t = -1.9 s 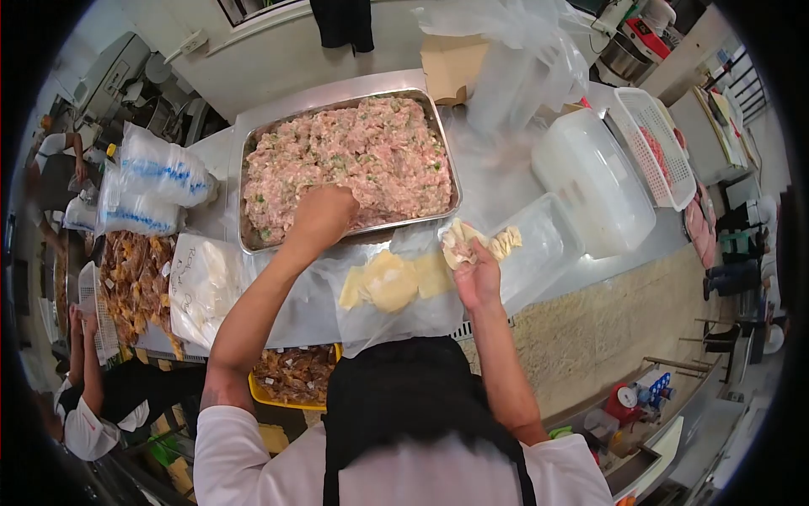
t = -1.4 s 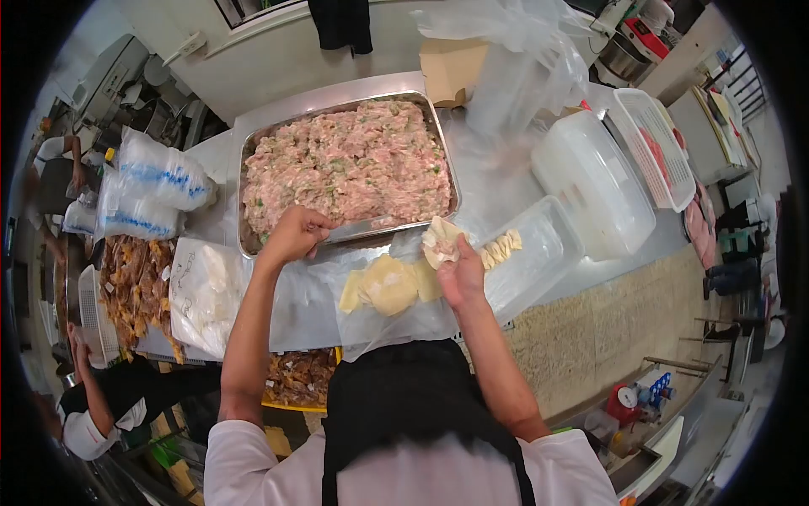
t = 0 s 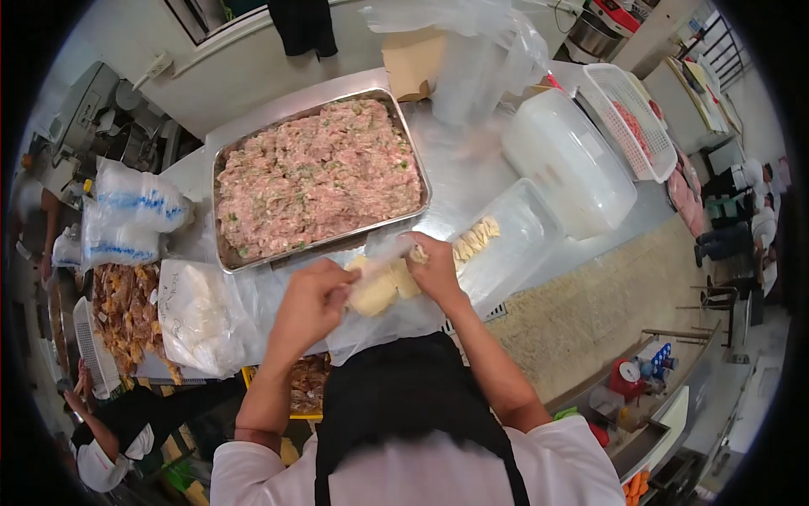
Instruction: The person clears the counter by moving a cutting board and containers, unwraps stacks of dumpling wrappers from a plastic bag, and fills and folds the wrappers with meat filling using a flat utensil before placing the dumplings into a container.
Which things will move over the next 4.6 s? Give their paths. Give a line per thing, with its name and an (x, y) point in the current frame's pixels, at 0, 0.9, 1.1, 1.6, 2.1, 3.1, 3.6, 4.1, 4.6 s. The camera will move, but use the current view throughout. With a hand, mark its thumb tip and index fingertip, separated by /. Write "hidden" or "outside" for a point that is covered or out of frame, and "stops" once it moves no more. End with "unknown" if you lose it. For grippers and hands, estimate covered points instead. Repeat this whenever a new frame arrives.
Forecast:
flat metal spatula: (377, 262) (334, 257) (330, 259) (324, 262) (308, 264) (336, 262) (341, 243) (346, 223) (357, 243)
yellow dumpling wrapper: (418, 254) (502, 213) (500, 214) stops
yellow dumpling wrapper: hidden hidden hidden hidden (358, 284) (394, 276) (439, 246) (440, 239) (397, 216)
left hand: (346, 292)/(361, 278) (310, 294)/(315, 275) (308, 297)/(312, 276) (304, 298)/(308, 277) (298, 295)/(297, 275) (353, 298)/(342, 292) (321, 232)/(331, 222) (333, 228)/(345, 220) (341, 258)/(351, 244)
right hand: (403, 246)/(402, 241) (503, 219)/(508, 211) (502, 223)/(506, 219) (507, 222)/(509, 211) (371, 304)/(368, 298) (413, 251)/(409, 250) (470, 236)/(441, 225) (463, 230)/(439, 218) (417, 202)/(394, 194)

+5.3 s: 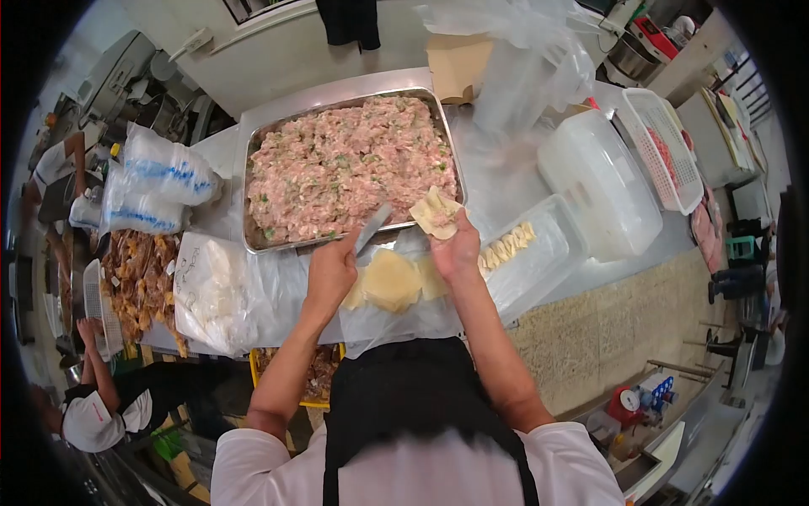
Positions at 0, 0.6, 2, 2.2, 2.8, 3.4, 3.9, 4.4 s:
flat metal spatula: (369, 230) hidden (414, 241) (423, 242) (423, 260) (377, 242) (361, 250) (334, 255)
yellow dumpling wrapper: (437, 213) (480, 235) (459, 227) (453, 225) (446, 247) (550, 227) (536, 223) (535, 225)
left hand: (346, 255)/(353, 229) (377, 230)/(377, 227) (387, 264)/(401, 249) (398, 263)/(408, 250) (394, 276)/(409, 262) (348, 277)/(357, 254) (337, 286)/(344, 261) (323, 285)/(324, 261)
right hand: (462, 207)/(442, 194) (503, 228)/(485, 212) (479, 220)/(459, 205) (474, 216)/(453, 201) (439, 253)/(442, 223) (542, 222)/(548, 224) (535, 226)/(541, 219) (389, 299)/(387, 292)

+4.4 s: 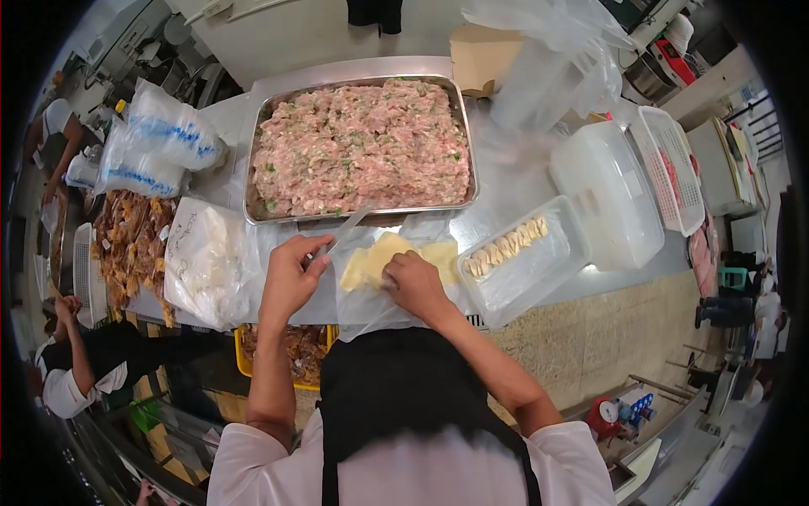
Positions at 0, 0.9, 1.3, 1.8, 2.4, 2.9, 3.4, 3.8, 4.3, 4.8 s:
flat metal spatula: (341, 233) (376, 195) (384, 204) (378, 195) (382, 203) (425, 226) (391, 200) (390, 205) (424, 215) (421, 227)
yellow dumpling wrapper: (388, 257) (449, 239) (447, 250) (455, 251) (454, 234) (458, 213) (469, 223) (469, 225) (446, 210) (464, 217)
yellow dumpling wrapper: hidden (439, 269) (437, 268) (452, 294) stops
left hand: (327, 262)/(330, 238) (354, 204)/(363, 199) (366, 202)/(377, 197) (353, 198)/(364, 193) (362, 209)/(373, 207) (387, 246)/(403, 233) (370, 209)/(382, 202) (365, 209)/(385, 200) (391, 225)/(401, 219) (391, 246)/(403, 238)
right hand: (391, 284)/(390, 276) (475, 242)/(463, 230) (483, 240)/(452, 228) (473, 263)/(462, 230) (477, 225)/(454, 214) (478, 207)/(455, 193) (494, 217)/(472, 203) (491, 219)/(472, 204) (470, 204)/(449, 190) (481, 208)/(464, 192)

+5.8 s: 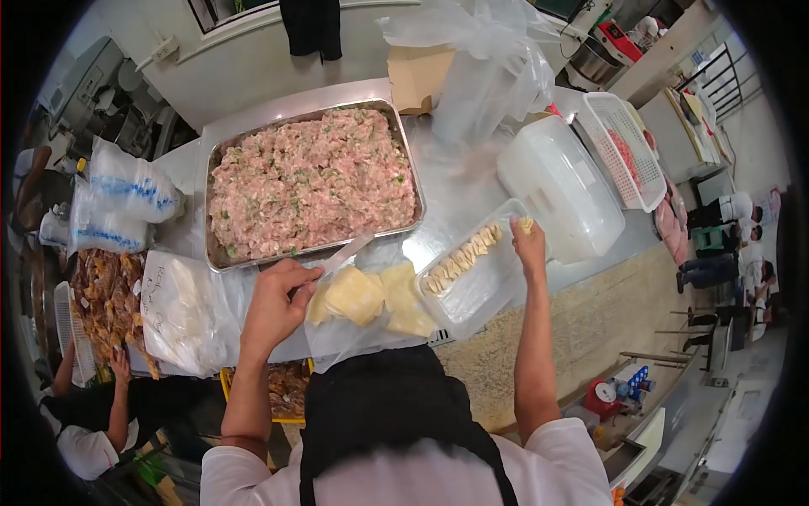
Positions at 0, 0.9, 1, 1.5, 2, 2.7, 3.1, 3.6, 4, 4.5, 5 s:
flat metal spatula: (339, 257) (329, 268) (328, 268) (324, 271) (327, 275) (326, 279) (415, 278) (336, 256) (311, 241) (325, 228) (323, 235)
yellow dumpling wrapper: (526, 225) (506, 220) (504, 221) stops
yellow dumpling wrapper: (411, 319) (411, 319) (411, 319) (411, 319) (411, 319) (411, 319) (411, 319) (395, 321) (395, 311) (432, 275) (415, 243)
left hand: (313, 288)/(321, 270) (305, 297)/(312, 279) (303, 297)/(310, 280) (301, 303)/(305, 285) (305, 305)/(311, 286) (307, 311)/(310, 290) (416, 293)/(406, 288) (332, 277)/(329, 269) (291, 251)/(295, 244) (306, 234)/(314, 229) (308, 243)/(316, 239)
right hand: (522, 214)/(520, 233) (503, 226)/(502, 215) (502, 227)/(501, 215) (454, 297)/(440, 284) (465, 287)/(454, 264) (494, 248)/(491, 226) (507, 233)/(503, 214) (403, 333)/(403, 326) (435, 290)/(421, 284) (458, 256)/(431, 250) (436, 233)/(417, 223)

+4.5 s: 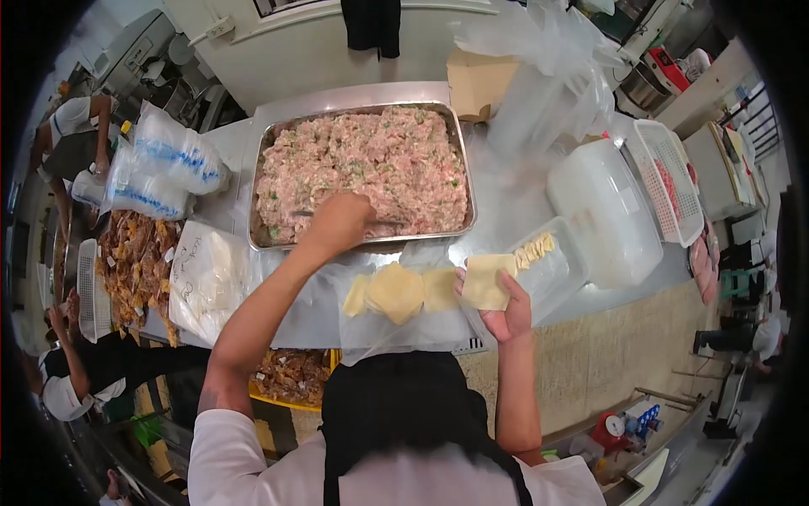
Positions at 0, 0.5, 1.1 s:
flat metal spatula: (377, 221) (374, 228) (416, 242)
yellow dumpling wrapper: (488, 281) (470, 250) (442, 225)
left hand: (357, 225)/(365, 221) (358, 234)/(365, 231) (389, 267)/(399, 258)
right hand: (506, 267)/(480, 257) (485, 241)/(468, 229) (461, 212)/(440, 197)

